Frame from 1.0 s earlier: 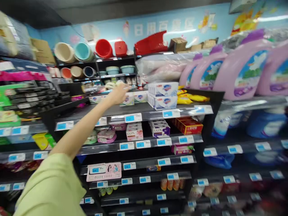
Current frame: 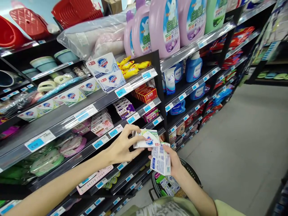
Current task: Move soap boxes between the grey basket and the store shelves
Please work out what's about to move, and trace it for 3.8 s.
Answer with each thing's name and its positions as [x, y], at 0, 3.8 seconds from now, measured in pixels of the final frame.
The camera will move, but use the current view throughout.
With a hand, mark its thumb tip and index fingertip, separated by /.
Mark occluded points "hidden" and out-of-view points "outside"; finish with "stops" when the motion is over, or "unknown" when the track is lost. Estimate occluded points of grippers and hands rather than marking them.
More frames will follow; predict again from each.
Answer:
white and green soap box: [147, 139] [83, 93]
left hand: [141, 146]/[146, 140] [63, 92]/[56, 84]

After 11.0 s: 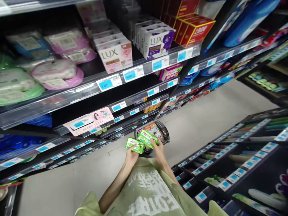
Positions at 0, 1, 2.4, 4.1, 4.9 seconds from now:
green soap packet: [148, 139] [144, 139] [166, 149] [145, 138] [104, 96]
green soap packet: [135, 145] [136, 150] [133, 158] hidden hidden
left hand: [137, 144]/[136, 141] [131, 145]/[135, 143] [137, 162]/[134, 161] unknown
right hand: [152, 139]/[153, 134] [149, 138]/[148, 136] [159, 142]/[157, 141] [150, 138]/[149, 137] [117, 91]/[124, 80]

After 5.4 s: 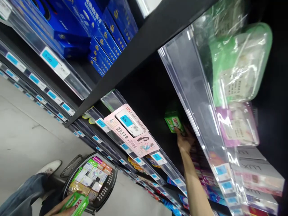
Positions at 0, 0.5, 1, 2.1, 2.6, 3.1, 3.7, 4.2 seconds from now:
green soap packet: hidden hidden [143, 200] hidden hidden [172, 123] stops
right hand: [179, 134]/[177, 133] [166, 178]/[167, 164] outside/[161, 203] unknown

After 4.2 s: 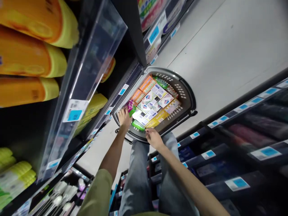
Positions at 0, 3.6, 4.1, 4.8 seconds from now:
green soap packet: [132, 112] outside outside hidden
left hand: [131, 115]/[126, 107] outside outside unknown

